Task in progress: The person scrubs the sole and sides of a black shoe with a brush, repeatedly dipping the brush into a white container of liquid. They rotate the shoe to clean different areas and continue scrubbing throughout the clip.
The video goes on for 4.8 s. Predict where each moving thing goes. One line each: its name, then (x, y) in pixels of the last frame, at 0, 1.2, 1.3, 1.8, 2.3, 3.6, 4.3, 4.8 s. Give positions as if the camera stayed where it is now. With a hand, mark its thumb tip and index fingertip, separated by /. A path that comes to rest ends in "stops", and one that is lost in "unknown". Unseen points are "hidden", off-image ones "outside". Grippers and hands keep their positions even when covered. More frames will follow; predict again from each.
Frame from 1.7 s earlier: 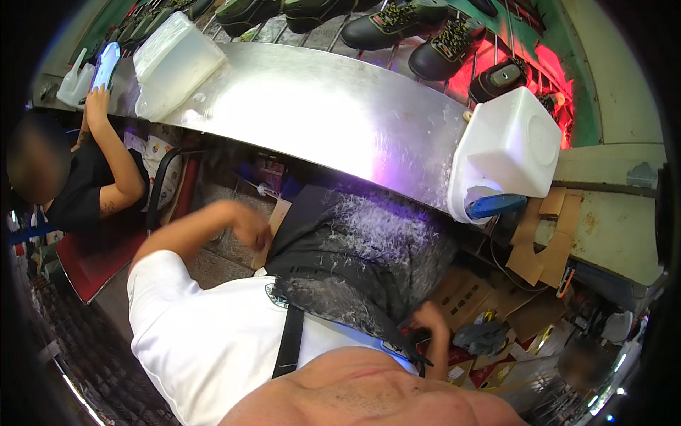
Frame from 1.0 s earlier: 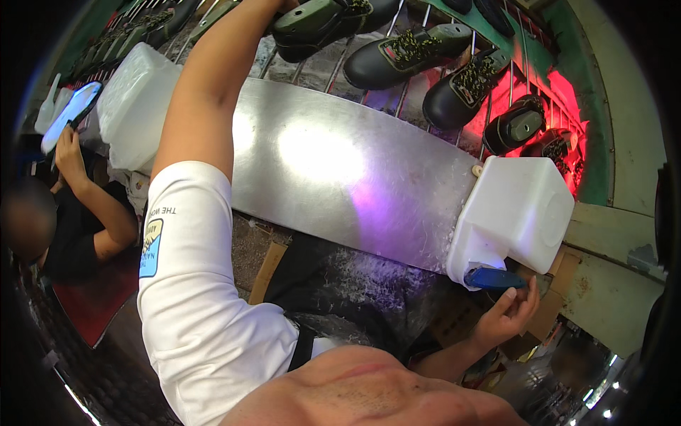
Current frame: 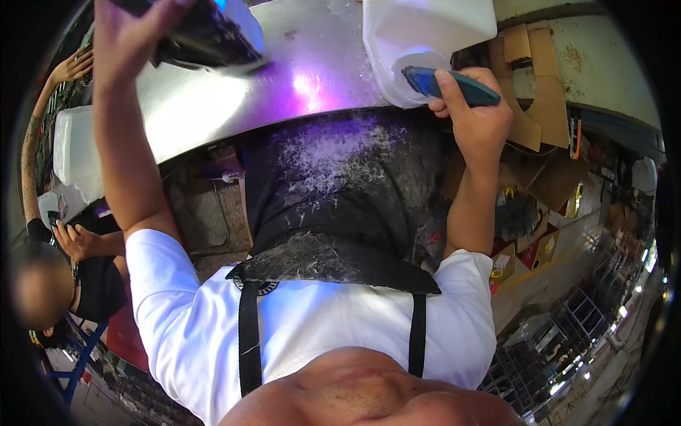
black leather shoe with yellow stitching: (202, 32) (221, 129) (236, 137) (252, 151) (257, 148) (260, 132) (255, 141) (258, 148)
blue-green scrub brush: (451, 86) (449, 98) (453, 105) (312, 126) (338, 124) (342, 75) (333, 107) (341, 136)
right hand: (439, 75)/(449, 77) (471, 91)/(459, 90) (476, 106)/(465, 104) (342, 136)/(318, 121) (347, 142)/(347, 116) (330, 82)/(334, 68) (328, 116)/(332, 98) (344, 154)/(337, 133)

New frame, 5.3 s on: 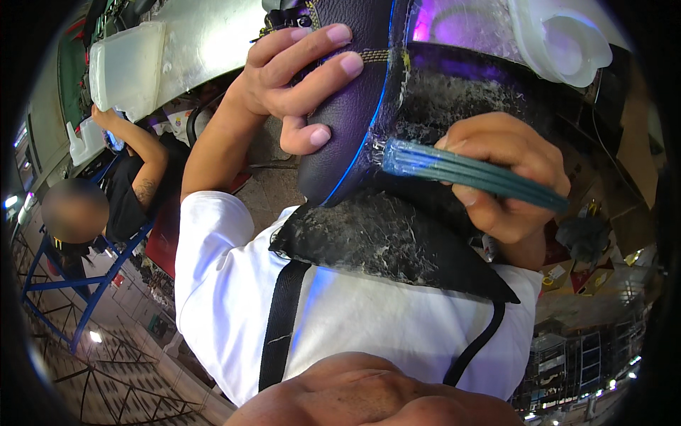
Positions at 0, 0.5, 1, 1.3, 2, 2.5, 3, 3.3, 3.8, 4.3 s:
black leather shoe with yellow stitching: (351, 85) (376, 98) (411, 57) (407, 47) (452, 41) outside hidden outside outside outside
blue-green scrub brush: (470, 174) (449, 249) (501, 246) (607, 88) (629, 291) hidden hidden (620, 125) hidden hidden
left hand: (337, 104)/(324, 132) (365, 88)/(358, 95) (398, 32)/outside (392, 27)/outside (414, 21)/outside unknown
right hand: (456, 178)/(479, 143) (446, 246)/(447, 218) (488, 244)/(519, 208) (616, 115)/(610, 77) (596, 304)/(653, 257) unknown

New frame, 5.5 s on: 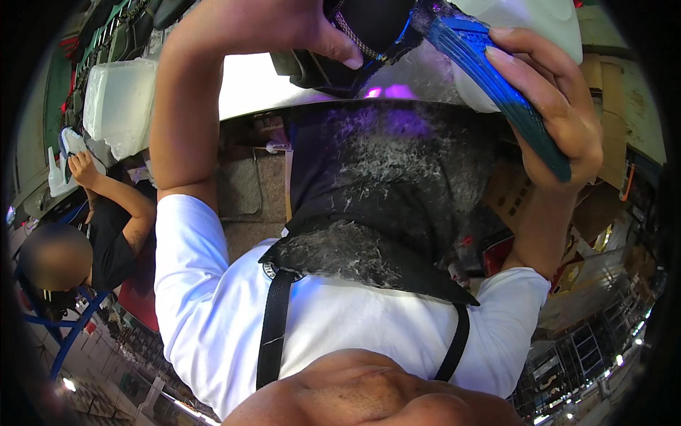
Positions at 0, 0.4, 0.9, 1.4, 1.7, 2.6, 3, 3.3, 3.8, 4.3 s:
black leather shoe with yellow stitching: (356, 40) (335, 49) (331, 54) (349, 24) (356, 20) (313, 23) (305, 26) (339, 82) (343, 110) (348, 110)
blue-green scrub brush: (495, 87) (472, 87) (438, 85) (506, 35) (566, 6) (514, 104) (518, 103) (494, 144) (470, 199) (501, 135)
left hand: (349, 56)/outside (350, 41)/outside (351, 38)/outside (336, 44)/outside (339, 55)/outside (320, 81)/outside (311, 70)/outside (319, 52)/outside (318, 76)/outside (316, 89)/outside
right hand: (496, 87)/(495, 48) (474, 84)/(476, 51) (433, 91)/(434, 61) (511, 49)/(499, 6) outside (514, 103)/(521, 92) (535, 107)/(528, 100) (517, 142)/(499, 120) (474, 213)/(478, 162) (490, 156)/(504, 118)

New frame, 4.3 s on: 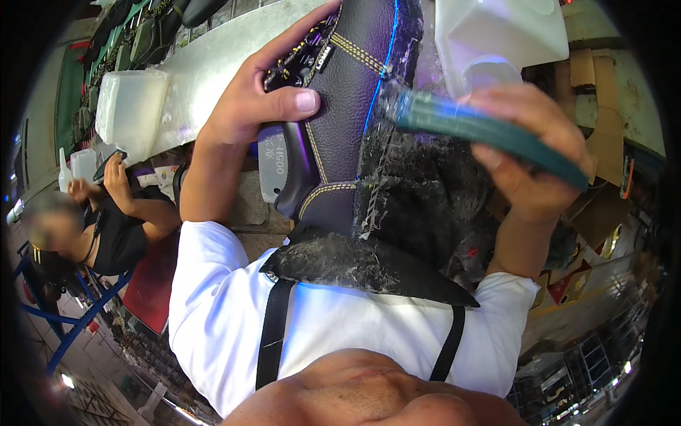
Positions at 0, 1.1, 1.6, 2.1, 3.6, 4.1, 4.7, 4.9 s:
black leather shoe with yellow stitching: (340, 117) (336, 128) (330, 124) (337, 99) (342, 123) (355, 118) (356, 102) (356, 103)
blue-green scrub brush: (481, 130) (457, 162) (469, 185) (537, 183) (591, 155) (558, 113) (488, 125) (487, 125)
left hand: (307, 97)/(324, 11) (333, 82)/(329, 3) (312, 60)/(330, 1) (308, 22)/(331, 10) (351, 137)/(402, 163) (300, 55)/(334, 34) (315, 38)/outside (308, 50)/outside
right hand: (472, 152)/(482, 113) (458, 180)/(454, 139) (467, 208)/(460, 159) (520, 180)/(505, 135) (552, 139)/(539, 131) (570, 145)/(550, 99) (429, 162)/(419, 151) (426, 158)/(418, 144)

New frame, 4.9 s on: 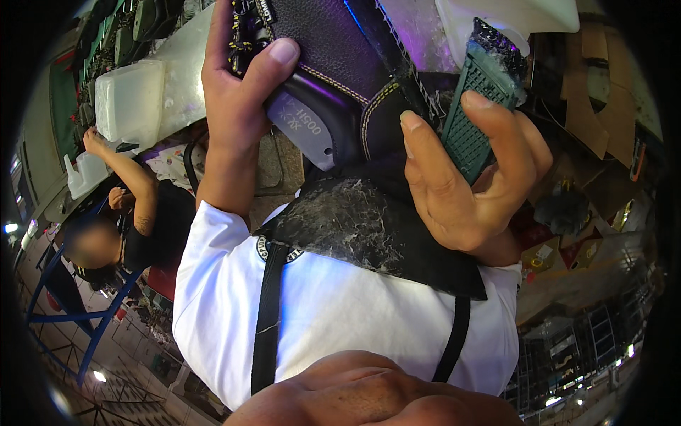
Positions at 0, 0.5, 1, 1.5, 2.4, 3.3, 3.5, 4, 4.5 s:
black leather shoe with yellow stitching: (346, 80) (337, 83) (349, 85) (346, 89) (339, 91) (329, 74) (328, 81) (331, 91) (345, 92)
blue-green scrub brush: (481, 101) (482, 96) (508, 97) (532, 63) (511, 173) (538, 70) (512, 62) (513, 51) (513, 51)
left hand: (284, 42)/outside (307, 51)/outside (334, 51)/outside (294, 29)/outside (298, 27)/outside (276, 33)/outside (272, 43)/outside (293, 43)/outside (307, 66)/outside
right hand: (421, 131)/(410, 120) (422, 126)/(409, 113) (458, 119)/(451, 97) (583, 101)/(545, 31) (570, 133)/(503, 71) (534, 59)/(547, 26) (514, 43)/(529, 13) (459, 163)/(455, 155) (423, 181)/(427, 169)

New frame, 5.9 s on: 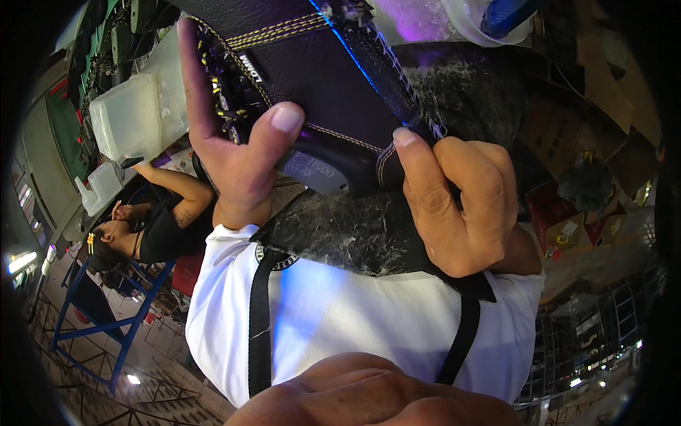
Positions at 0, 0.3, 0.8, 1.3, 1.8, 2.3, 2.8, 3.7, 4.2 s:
black leather shoe with yellow stitching: (319, 85) (321, 83) (327, 82) (337, 99) (304, 74) (171, 4) hidden hidden hidden
left hand: (290, 107)/(193, 32) (291, 106)/(190, 34) (298, 109)/(197, 31) (278, 88)/outside (211, 62)/outside unknown
right hand: (418, 138)/(405, 127) (414, 135)/(407, 125) (421, 145)/(412, 126) (423, 84)/(403, 65) (523, 108)/(511, 78) (558, 116)/(564, 84) (526, 115)/(527, 85) (515, 147)/(516, 136) unknown

